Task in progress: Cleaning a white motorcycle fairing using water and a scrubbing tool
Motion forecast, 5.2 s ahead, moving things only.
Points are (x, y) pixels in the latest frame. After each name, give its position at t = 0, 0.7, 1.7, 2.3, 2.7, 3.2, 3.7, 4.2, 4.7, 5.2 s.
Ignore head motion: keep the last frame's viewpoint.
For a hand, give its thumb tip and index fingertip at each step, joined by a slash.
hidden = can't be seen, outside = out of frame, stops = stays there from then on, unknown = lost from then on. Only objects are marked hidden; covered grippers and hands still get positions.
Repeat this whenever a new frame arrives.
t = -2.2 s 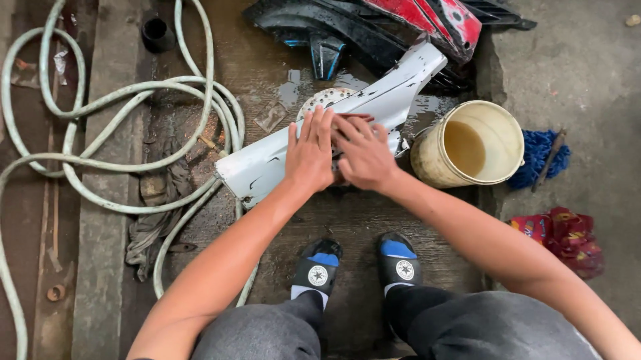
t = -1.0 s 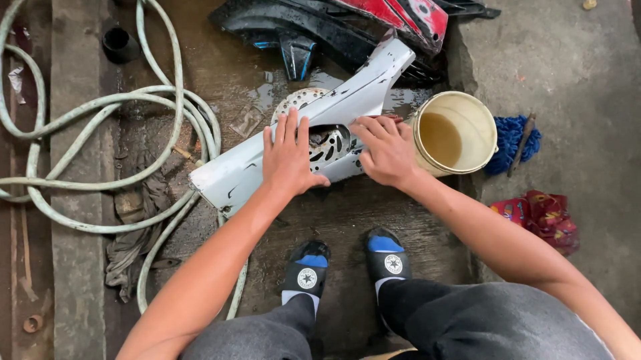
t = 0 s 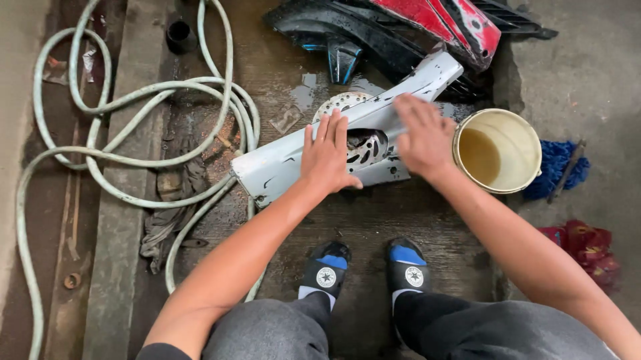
folded reddish-brown sandpaper: (434, 123) (429, 130) hidden hidden (400, 168) (391, 180) (408, 158) (426, 135) (418, 127) (402, 125)
right hand: (405, 135)/(393, 100) (412, 156)/(395, 129) (407, 171)/(390, 151) (400, 184)/(385, 158) (387, 199)/(370, 171) (388, 210)/(368, 185) (408, 187)/(393, 160) (410, 171)/(397, 144) (401, 163)/(386, 137) (390, 156)/(375, 125)

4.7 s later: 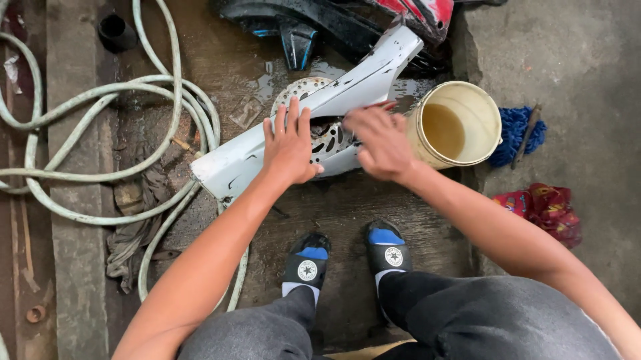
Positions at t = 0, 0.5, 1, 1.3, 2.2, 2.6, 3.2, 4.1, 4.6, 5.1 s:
folded reddish-brown sandpaper: (376, 107) (360, 107) (349, 142) (342, 145) (316, 128) (340, 116) (278, 118) (308, 127) (329, 138) (319, 132)
left hand: (319, 170)/(304, 110) (319, 171)/(304, 111) (318, 175)/(303, 112) (355, 162)/(340, 124) (329, 111)/(331, 104) (353, 98)/(358, 93) (286, 101)/(292, 92) (322, 112)/(325, 106) (342, 125)/(344, 119) (331, 117)/(334, 110)
right hand: (364, 146)/(346, 121) (352, 140)/(333, 110) (352, 144)/(341, 136) (347, 152)/(339, 135) (428, 86)/(416, 98) (394, 86)/(385, 94) (433, 101)/(426, 114) (430, 135)/(428, 141) (373, 114)/(363, 123) (440, 124)/(438, 130)

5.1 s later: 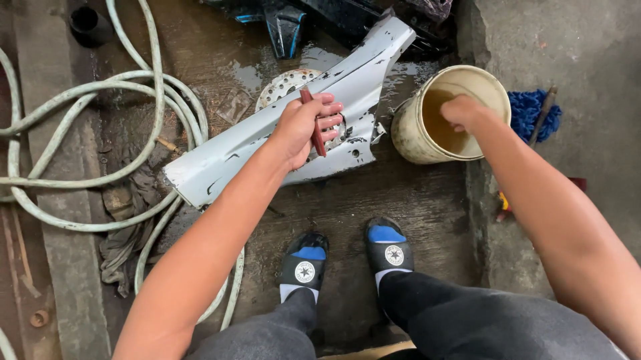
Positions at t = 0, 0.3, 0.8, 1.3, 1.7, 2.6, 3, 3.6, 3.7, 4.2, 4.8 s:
white motorcycle fairing: (301, 113) (301, 113) (301, 113) (301, 113) (301, 113) (309, 110) (303, 117) (297, 131) (294, 130) (292, 126) (289, 127)
folded reddish-brown sandpaper: (314, 122) (315, 118) (322, 110) (316, 109) (344, 72) (409, 85) (413, 72) (389, 49) (386, 49) (385, 48) (361, 85)
left hand: (326, 106)/(330, 97) (326, 99)/(334, 93) (335, 92)/(341, 84) (321, 90)/(324, 89) (349, 70)/(345, 67) (332, 165)/(336, 80) (328, 172)/(322, 87) (324, 185)/(311, 99) stops
right hand: (444, 107)/(442, 113) (431, 88)/(426, 101) (428, 85)/(426, 103) (415, 84)/(408, 95) (361, 79)/(343, 62) (406, 101)/(409, 80) (413, 91)/(406, 56) (399, 69)/(385, 46) (396, 69)/(380, 48) (391, 71)/(378, 52) (380, 98)/(358, 80)

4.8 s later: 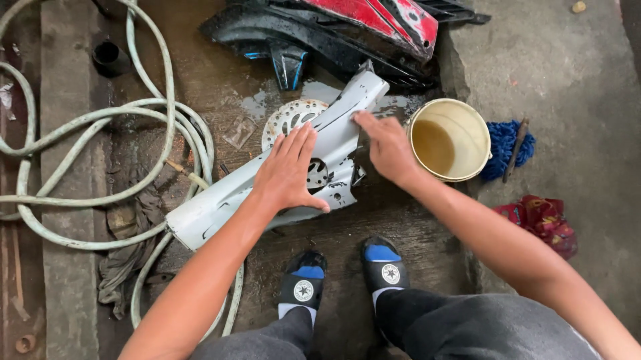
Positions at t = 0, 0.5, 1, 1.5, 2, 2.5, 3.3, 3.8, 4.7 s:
folded reddish-brown sandpaper: (359, 118) (361, 123) (362, 119) (352, 116) (384, 79) (385, 81) (380, 87) (362, 114) (328, 133)
right hand: (376, 130)/(355, 114) (371, 141)/(360, 118) (375, 129)/(356, 113) (367, 127)/(341, 113) (391, 106)/(375, 80) (386, 113)/(377, 82) (379, 116)/(372, 88) (373, 131)/(350, 113) (339, 155)/(323, 129)

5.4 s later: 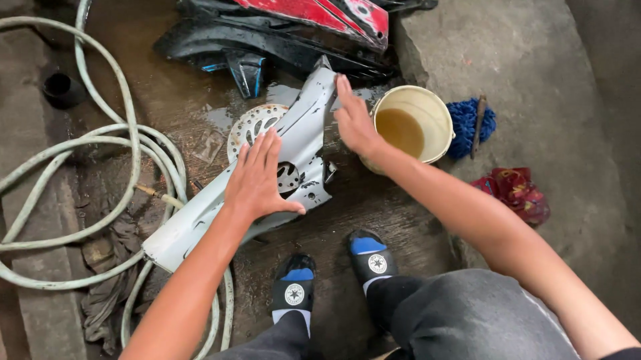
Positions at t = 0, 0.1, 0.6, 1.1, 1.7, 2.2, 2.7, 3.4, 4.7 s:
folded reddish-brown sandpaper: (340, 81) (340, 88) (329, 104) (312, 120) (335, 83) (345, 80) (345, 94) (352, 84) (349, 77)
right hand: (340, 116)/(335, 81) (339, 120)/(335, 87) (333, 135)/(326, 102) (327, 141)/(306, 115) (340, 116)/(329, 83) (338, 117)/(342, 80) (339, 126)/(343, 87) (343, 114)/(349, 81) (345, 103)/(346, 77)

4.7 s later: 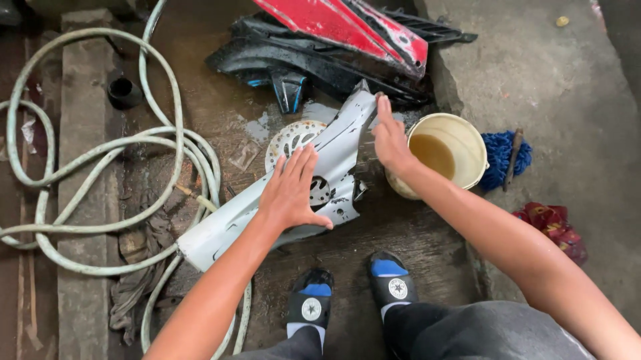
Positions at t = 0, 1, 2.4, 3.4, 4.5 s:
folded reddish-brown sandpaper: (381, 101) (357, 146) (348, 165) (352, 132) (358, 129)
right hand: (375, 125)/(378, 101) (363, 171)/(355, 137) (354, 180)/(340, 164) (357, 157)/(340, 129) (363, 153)/(354, 121)

